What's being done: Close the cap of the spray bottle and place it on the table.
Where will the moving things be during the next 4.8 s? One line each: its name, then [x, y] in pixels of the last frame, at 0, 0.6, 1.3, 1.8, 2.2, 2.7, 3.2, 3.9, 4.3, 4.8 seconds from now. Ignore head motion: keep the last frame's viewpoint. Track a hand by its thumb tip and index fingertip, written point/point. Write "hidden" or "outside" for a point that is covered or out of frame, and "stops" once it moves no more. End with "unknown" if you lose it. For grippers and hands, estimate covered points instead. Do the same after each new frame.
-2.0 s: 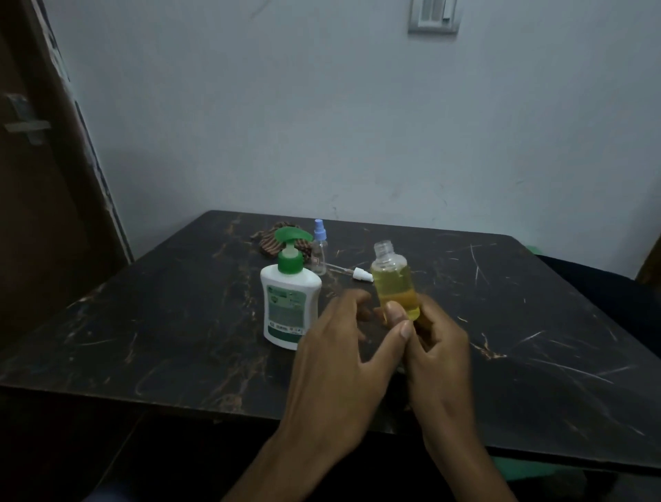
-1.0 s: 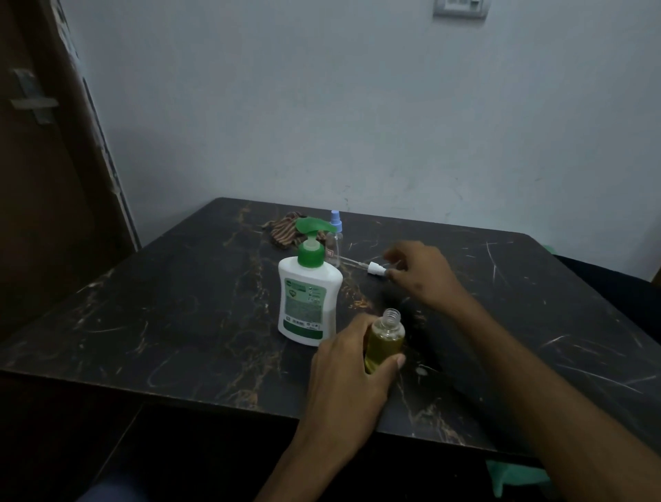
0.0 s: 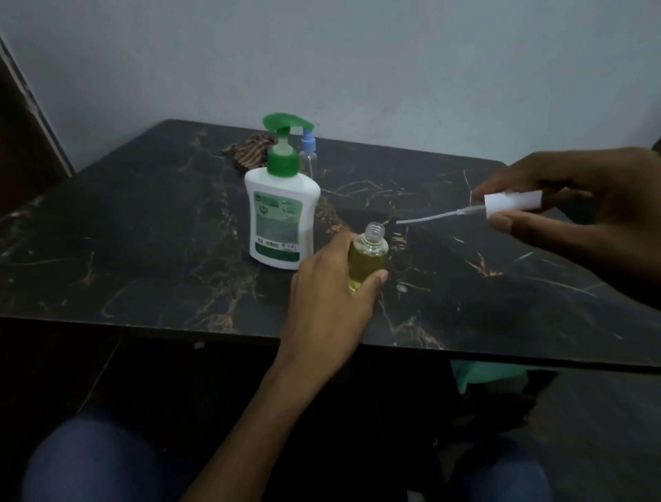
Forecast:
clear bottle full of yellow liquid: [368, 259] [367, 259] [366, 261] [367, 262] [367, 262] [367, 262] [366, 262] [366, 262] [370, 261] [370, 213]
white spray cap with tube: [508, 203] [450, 166] [375, 215] [378, 214] [376, 219] [377, 220] [377, 222] [378, 222] [378, 223] [380, 178]
left hand: [387, 270]/[373, 248] [387, 270]/[372, 250] [388, 270]/[372, 245] [388, 270]/[374, 240] [390, 269]/[371, 243] [388, 270]/[371, 244] [389, 270]/[370, 243] [389, 272]/[371, 251] [371, 277]/[366, 237] [332, 329]/[309, 276]
right hand: [494, 219]/[477, 191] [442, 191]/[418, 176] [384, 224]/[362, 226] [354, 228]/[399, 221] [391, 232]/[360, 229] [365, 239]/[365, 221] [370, 240]/[354, 225] [370, 237]/[369, 230] [362, 275]/[367, 246] [364, 222]/[373, 196]

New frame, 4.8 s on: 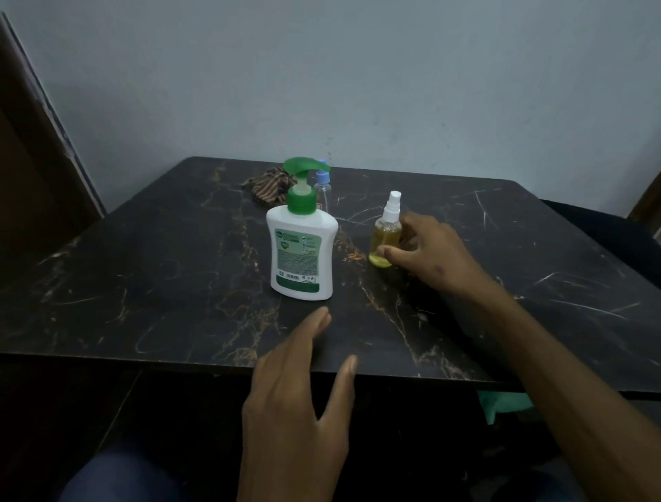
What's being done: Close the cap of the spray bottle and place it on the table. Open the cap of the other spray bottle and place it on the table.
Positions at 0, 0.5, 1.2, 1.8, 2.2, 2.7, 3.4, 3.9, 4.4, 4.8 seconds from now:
clear bottle full of yellow liquid: [385, 241] [385, 226] [387, 219] stops
white spray cap with tube: [393, 206] [392, 193] stops
small clear spray bottle: [323, 198] [323, 198] [322, 202] [322, 213] [363, 276] [379, 290] [372, 295] [374, 296] [374, 290] [375, 287]
blue spray cap with tube: [322, 175] [322, 175] [322, 169] [323, 181] [367, 239] [383, 253] [381, 256] [379, 256] [392, 240] [475, 128]
white sanitizer bottle with green pump: [302, 247] [302, 247] [279, 238] [273, 238] stops
left hand: [355, 362]/[330, 308] [293, 306]/[264, 256] [280, 265]/[268, 229] [260, 285]/[217, 223] [362, 304]/[353, 271] [377, 293]/[381, 265] [379, 297]/[377, 270] [378, 298]/[378, 275] stops
right hand: [379, 249]/[386, 223] [378, 241]/[387, 214] [325, 214]/[331, 189] [316, 212]/[329, 202] [353, 280]/[364, 260] [381, 308]/[373, 258] [354, 261]/[365, 252] [371, 256]/[359, 247] [406, 249]/[377, 259] [447, 156]/[427, 136]

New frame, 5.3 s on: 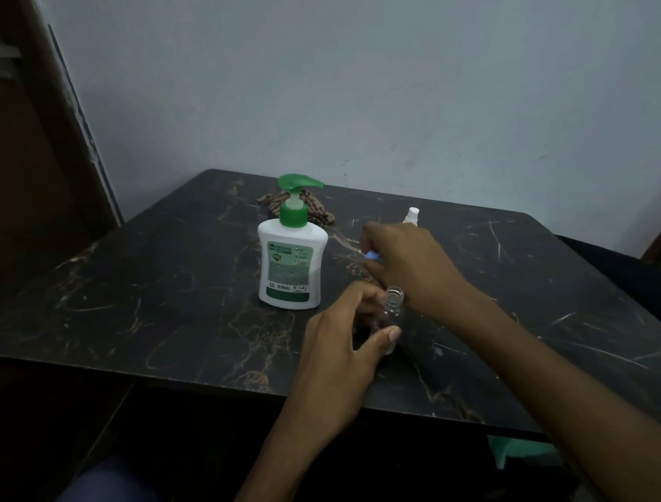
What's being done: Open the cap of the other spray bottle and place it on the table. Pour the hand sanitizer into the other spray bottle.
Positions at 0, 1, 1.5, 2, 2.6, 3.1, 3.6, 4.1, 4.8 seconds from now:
small clear spray bottle: [389, 318] [394, 316] [393, 309] [365, 249] [341, 232] [337, 224] [336, 223] [338, 227] [343, 223]
blue spray cap with tube: [372, 255] [383, 268] [383, 268] hidden hidden hidden hidden hidden hidden
left hand: [397, 327]/[396, 309] [399, 327]/[395, 307] [398, 326]/[393, 291] [303, 67]/[311, 73] [297, 154]/[297, 160] [307, 154]/[301, 161] [302, 150]/[300, 156] [304, 153]/[302, 155] [310, 148]/[306, 156]
right hand: [366, 258]/[370, 255] [423, 286]/[407, 272] [391, 335]/[381, 307] [351, 268]/[359, 253] [333, 252]/[341, 218] [332, 245]/[339, 218] [333, 249]/[343, 223] [337, 259]/[347, 222] [344, 248]/[348, 223]

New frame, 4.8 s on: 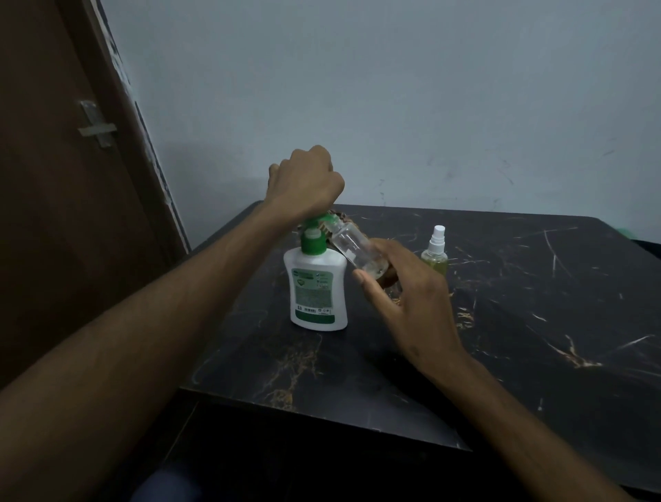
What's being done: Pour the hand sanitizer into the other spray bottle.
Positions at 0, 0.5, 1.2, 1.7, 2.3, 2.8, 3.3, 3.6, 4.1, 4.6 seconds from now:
left hand: [330, 179]/[328, 186] [332, 187]/[332, 190] [333, 182]/[337, 185] [333, 184]/[338, 192] [335, 182]/[342, 188] [335, 185]/[343, 192] stops

